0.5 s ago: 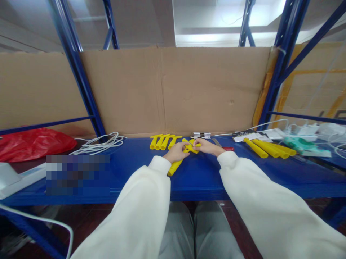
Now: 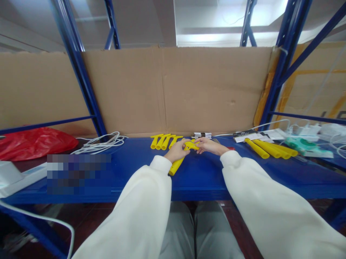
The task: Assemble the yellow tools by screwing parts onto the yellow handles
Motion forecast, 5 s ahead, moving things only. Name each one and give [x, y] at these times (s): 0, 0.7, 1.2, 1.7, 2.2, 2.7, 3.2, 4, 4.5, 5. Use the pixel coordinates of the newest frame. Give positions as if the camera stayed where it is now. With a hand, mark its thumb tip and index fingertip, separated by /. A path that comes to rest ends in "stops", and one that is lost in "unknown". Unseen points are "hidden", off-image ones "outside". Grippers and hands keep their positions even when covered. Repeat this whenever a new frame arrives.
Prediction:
left hand: [189, 151]/[190, 141] [190, 157]/[194, 145] [190, 150]/[190, 138] [188, 145]/[184, 137] [189, 146]/[185, 137] [194, 150]/[190, 140] [193, 150]/[190, 141] [194, 150]/[193, 141] [193, 152]/[193, 141] [194, 149]/[193, 138]
right hand: [194, 146]/[193, 143] [195, 144]/[193, 143] [204, 138]/[201, 139] unknown

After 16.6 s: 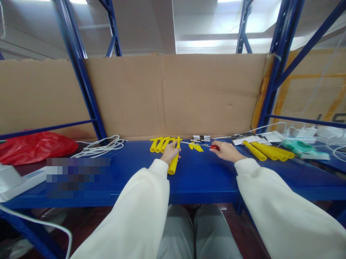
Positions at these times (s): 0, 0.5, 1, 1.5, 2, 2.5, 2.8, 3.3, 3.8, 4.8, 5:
red-handled screwdriver: [209, 147] [209, 146] [209, 147] [209, 148] [209, 148] [209, 149] [210, 149] [212, 149] [213, 149] [213, 153] [213, 153]
right hand: [211, 148]/[211, 148] [211, 148]/[212, 148] [210, 149]/[211, 150] [211, 150]/[213, 149] [211, 150]/[211, 151] [211, 151]/[211, 152] [211, 152]/[211, 152] [214, 151]/[213, 151] [216, 150]/[214, 150] [215, 153]/[215, 154] [215, 152]/[215, 154]

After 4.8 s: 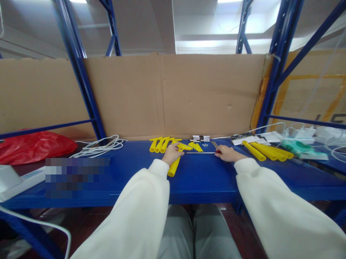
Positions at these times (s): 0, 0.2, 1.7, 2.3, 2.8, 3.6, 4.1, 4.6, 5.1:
yellow T-shaped scraper handle: [176, 160] [176, 161] [179, 158] [179, 157] [180, 157] [180, 159] [180, 157] [179, 157] [179, 147]
black and white card sleeve: [201, 137] [201, 137] [201, 137] [201, 137] [201, 137] [201, 138] [205, 129] [201, 130] [200, 130]
left hand: [183, 153]/[180, 143] [184, 153]/[180, 144] [183, 156]/[187, 150] [183, 158]/[187, 152] [179, 149]/[182, 145] [179, 149]/[183, 145] [180, 144]/[176, 145] [185, 157]/[179, 156] [184, 145]/[184, 146]
right hand: [215, 153]/[215, 154] [215, 152]/[215, 154] [217, 151]/[216, 153] [216, 151]/[215, 153] [212, 142]/[211, 141] [204, 136]/[207, 134] [207, 131]/[213, 126] [204, 137]/[207, 134] [204, 133]/[206, 135]

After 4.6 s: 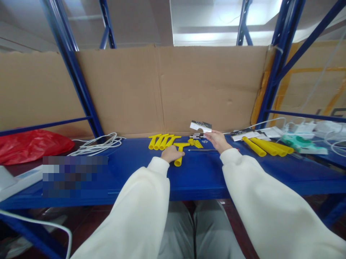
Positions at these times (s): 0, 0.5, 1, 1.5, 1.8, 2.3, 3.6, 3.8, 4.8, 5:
yellow T-shaped scraper handle: [179, 154] [179, 144] [168, 140] [169, 142] [171, 142] [174, 142] [191, 150] [193, 152] [198, 152] [198, 152]
black and white card sleeve: [201, 127] [200, 126] [193, 136] [186, 143] [184, 145] [183, 144] [184, 140] stops
left hand: [185, 154]/[179, 152] [184, 141]/[184, 142] [166, 135]/[167, 133] [169, 136]/[168, 134] [171, 137]/[170, 133] [172, 137]/[173, 135] [172, 134]/[175, 134] [170, 133]/[176, 134] [182, 139]/[182, 139] [182, 142]/[179, 138]
right hand: [203, 133]/[207, 131] [204, 129]/[206, 131] [200, 132]/[200, 134] [193, 139]/[192, 139] [191, 141]/[189, 140] [190, 141]/[189, 142] [191, 138]/[193, 140] [192, 138]/[194, 139] [194, 135]/[196, 138] [193, 137]/[196, 137]

